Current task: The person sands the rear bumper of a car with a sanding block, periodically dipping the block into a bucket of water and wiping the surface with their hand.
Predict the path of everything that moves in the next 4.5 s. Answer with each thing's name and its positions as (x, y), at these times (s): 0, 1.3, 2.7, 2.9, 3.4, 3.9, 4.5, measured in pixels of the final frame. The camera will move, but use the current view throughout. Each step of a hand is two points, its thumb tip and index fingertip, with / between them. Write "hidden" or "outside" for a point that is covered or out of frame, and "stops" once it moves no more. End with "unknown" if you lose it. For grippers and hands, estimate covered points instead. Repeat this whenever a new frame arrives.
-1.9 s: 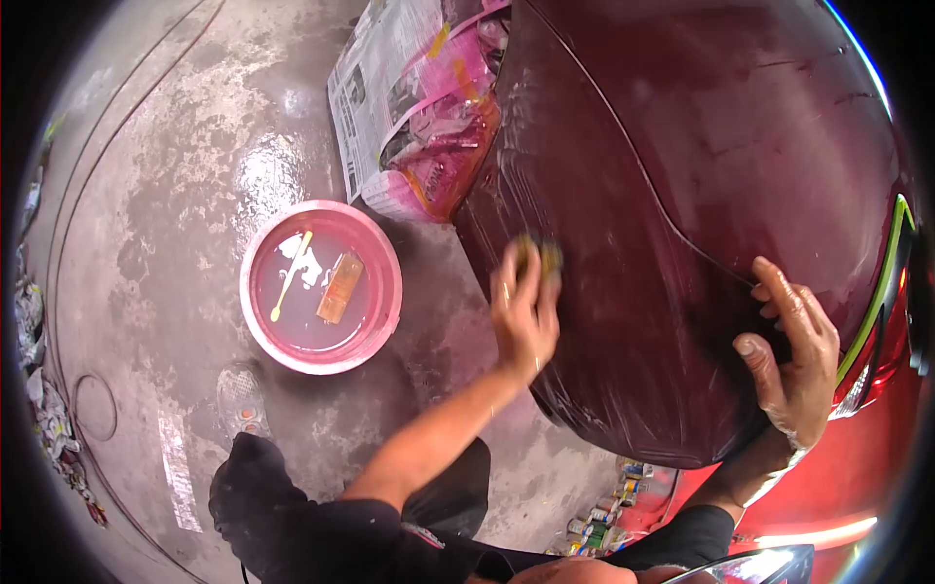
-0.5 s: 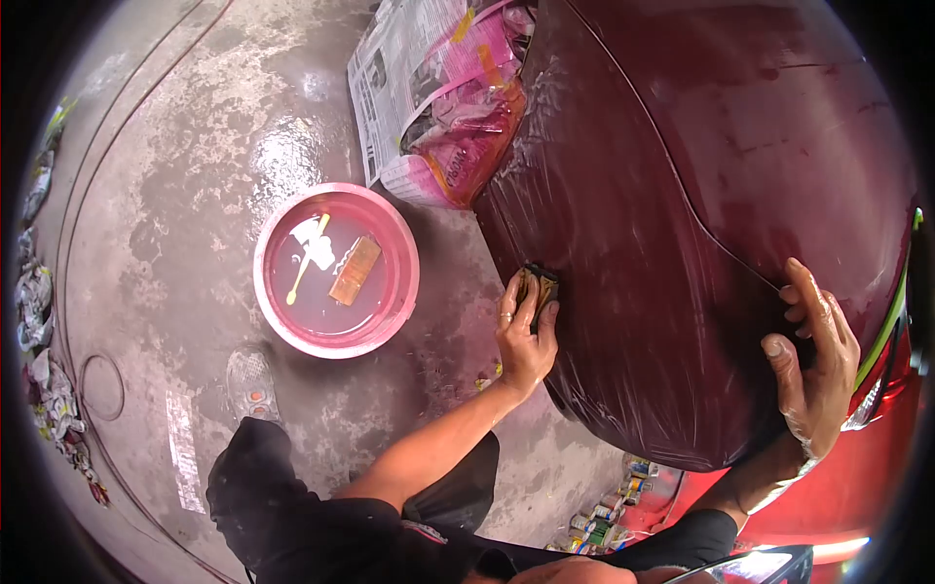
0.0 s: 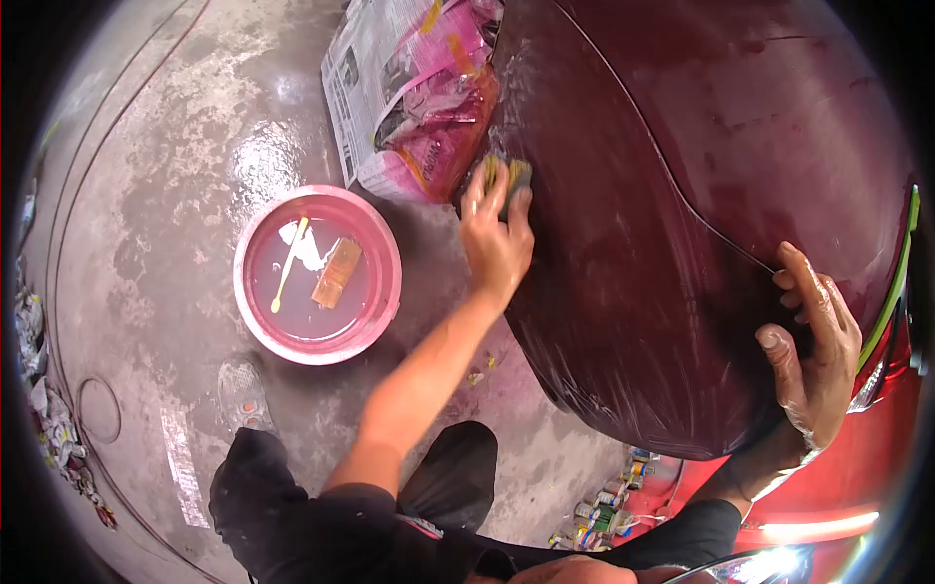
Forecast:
yellow and dark green sanding block: (505, 180) (613, 296) (557, 71) (573, 242) (472, 211) (491, 294) (457, 221)
left hand: (521, 205)/(506, 173) (595, 281)/(594, 245) (591, 120)/(572, 79) (573, 242)/(558, 203) (497, 234)/(478, 211) (499, 278)/(480, 254) (476, 236)/(459, 215)
right hand: (750, 338)/(790, 241) (757, 333)/(791, 240) (755, 324)/(788, 231) (762, 317)/(793, 222) (761, 321)/(792, 233) stops

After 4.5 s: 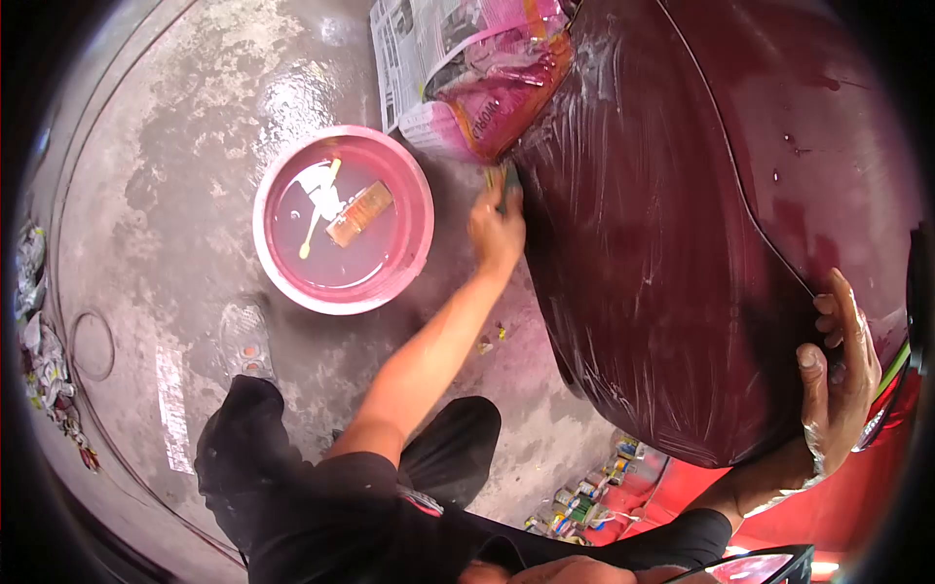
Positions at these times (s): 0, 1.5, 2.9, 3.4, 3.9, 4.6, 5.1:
yellow and dark green sanding block: (503, 184) (504, 204) (515, 160) (535, 236) (531, 216) (530, 260) (528, 294)
left hand: (520, 202)/(505, 179) (522, 235)/(508, 205) (534, 184)/(521, 160) (543, 218)/(529, 192) (544, 217)/(532, 189) (539, 268)/(527, 236) (537, 286)/(523, 260)
right hand: (799, 344)/(836, 268) (798, 353)/(836, 280) (792, 356)/(831, 282) (788, 354)/(828, 277) (782, 355)/(824, 278) (800, 348)/(840, 285) unknown

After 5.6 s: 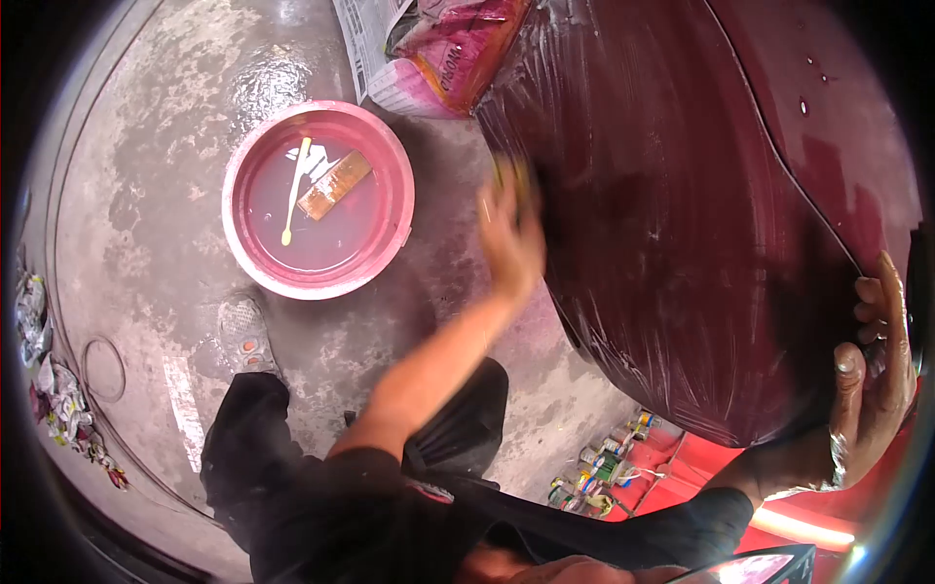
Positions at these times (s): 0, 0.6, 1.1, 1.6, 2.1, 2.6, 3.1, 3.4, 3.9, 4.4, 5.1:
yellow and dark green sanding block: (513, 178) (573, 272) (574, 277) (529, 145) (542, 149) (571, 258) (518, 130) (566, 247) (561, 63) (578, 42) (713, 215)
left hand: (538, 219)/(521, 188) (574, 266)/(560, 235) (585, 273)/(565, 238) (557, 200)/(538, 170) (576, 186)/(551, 148) (573, 239)/(560, 205) (542, 146)/(524, 119) (580, 239)/(561, 199) (590, 104)/(566, 65) (611, 97)/(587, 44) (695, 227)/(713, 189)

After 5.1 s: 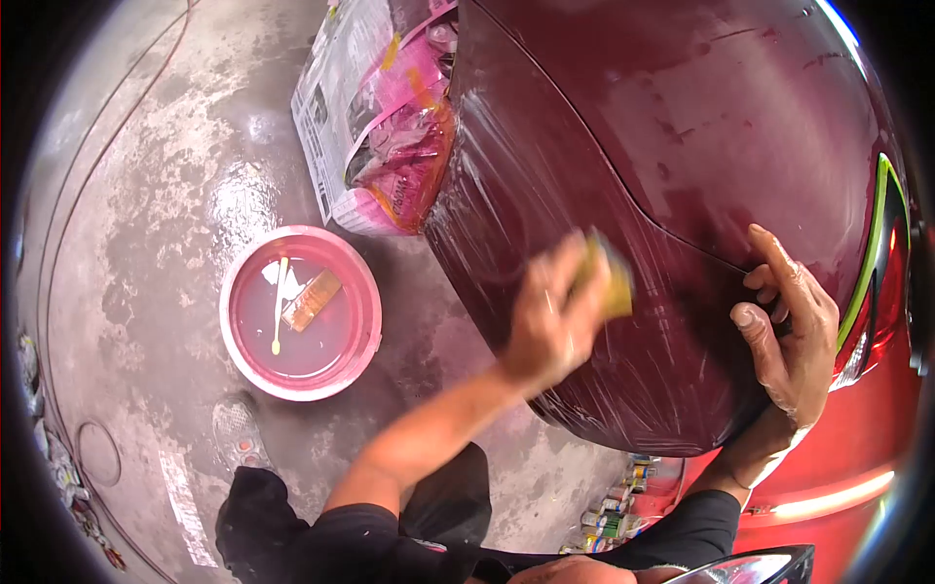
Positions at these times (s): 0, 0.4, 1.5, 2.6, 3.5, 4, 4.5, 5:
yellow and dark green sanding block: (608, 277) (634, 337) (476, 51) hidden (477, 165) (480, 276) (484, 315) (433, 209)
left hand: (597, 291)/(602, 259) (607, 317)/(621, 289) (505, 76)/(469, 66) (597, 213)/(586, 177) (506, 198)/(486, 175) (497, 282)/(478, 260) (492, 298)/(477, 279) (457, 228)/(452, 222)
right hand: (730, 306)/(759, 225) (729, 310)/(755, 222) (837, 319)/(852, 258) (821, 325)/(816, 300) (813, 324)/(834, 253) (821, 334)/(837, 264) (830, 316)/(828, 257) (832, 324)/(836, 260)

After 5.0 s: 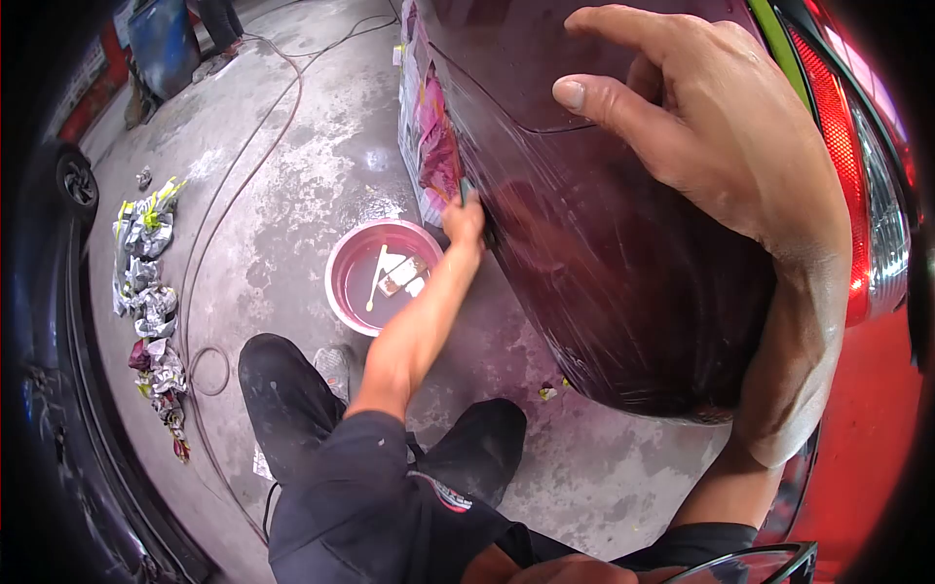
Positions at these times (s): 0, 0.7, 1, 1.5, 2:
yellow and dark green sanding block: (463, 191) (493, 194) (531, 253) (499, 165) (445, 76)
left hand: (481, 203)/(484, 201) (500, 188)/(489, 173) (531, 236)/(513, 202) (506, 167)/(491, 143) (463, 81)/(448, 74)
right hand: (593, 65)/(602, 19) (570, 84)/(591, 27) (561, 93)/(588, 39) (527, 109)/(552, 46) (536, 104)/(540, 34)

